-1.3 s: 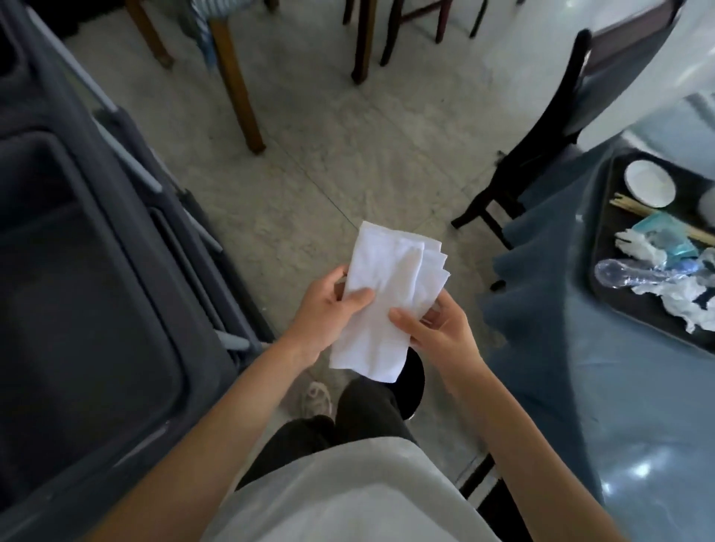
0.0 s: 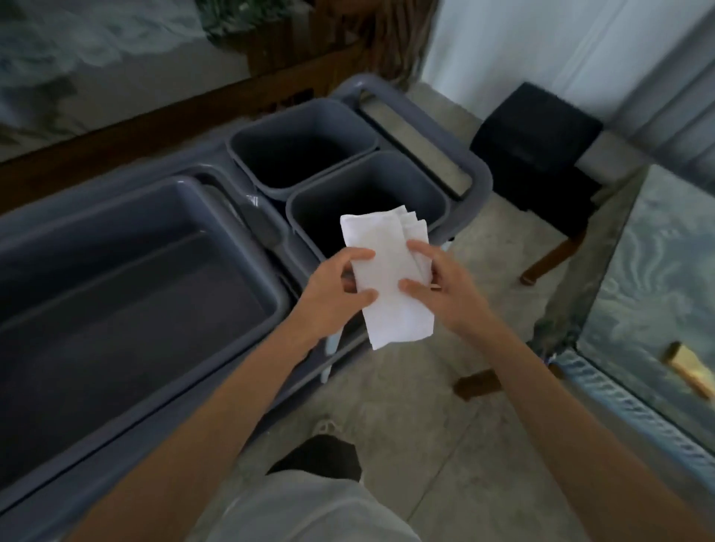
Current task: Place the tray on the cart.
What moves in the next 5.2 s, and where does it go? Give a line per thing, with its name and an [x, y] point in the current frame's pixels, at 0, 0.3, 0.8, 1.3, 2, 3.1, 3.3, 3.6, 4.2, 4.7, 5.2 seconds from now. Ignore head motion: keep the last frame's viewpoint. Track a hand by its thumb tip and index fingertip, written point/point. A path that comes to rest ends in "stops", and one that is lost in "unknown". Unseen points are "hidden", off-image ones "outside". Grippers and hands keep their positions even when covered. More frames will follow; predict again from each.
white folded cloth: [389, 277] [392, 251] [396, 265] [401, 270] stops
left hand: [374, 296]/[369, 255] [391, 263]/[374, 230] [393, 273]/[377, 260] [382, 322]/[326, 273] unknown
right hand: [400, 281]/[411, 242] [409, 270]/[406, 230] [401, 274]/[380, 250] [392, 315]/[319, 258] unknown

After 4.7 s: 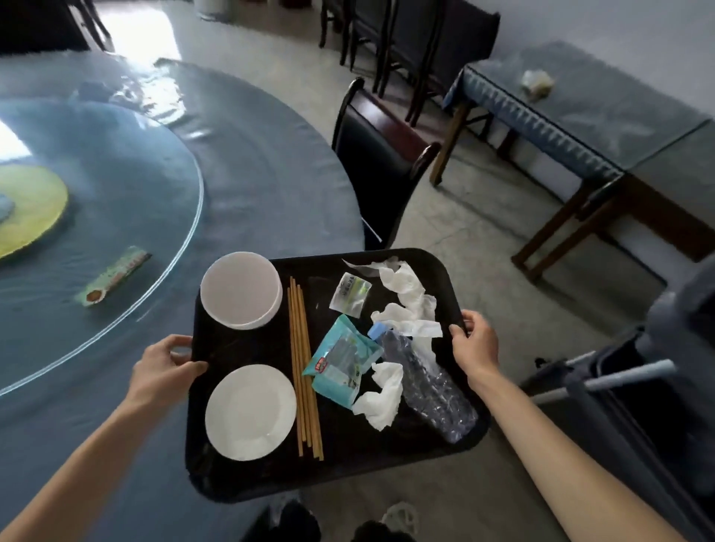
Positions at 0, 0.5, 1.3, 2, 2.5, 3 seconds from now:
black tray with dishes and trash: [333, 371] [580, 387] outside outside outside outside
left hand: [205, 371]/[200, 348] [452, 318]/[466, 304] outside outside outside outside
right hand: [455, 330]/[457, 318] outside outside outside outside outside

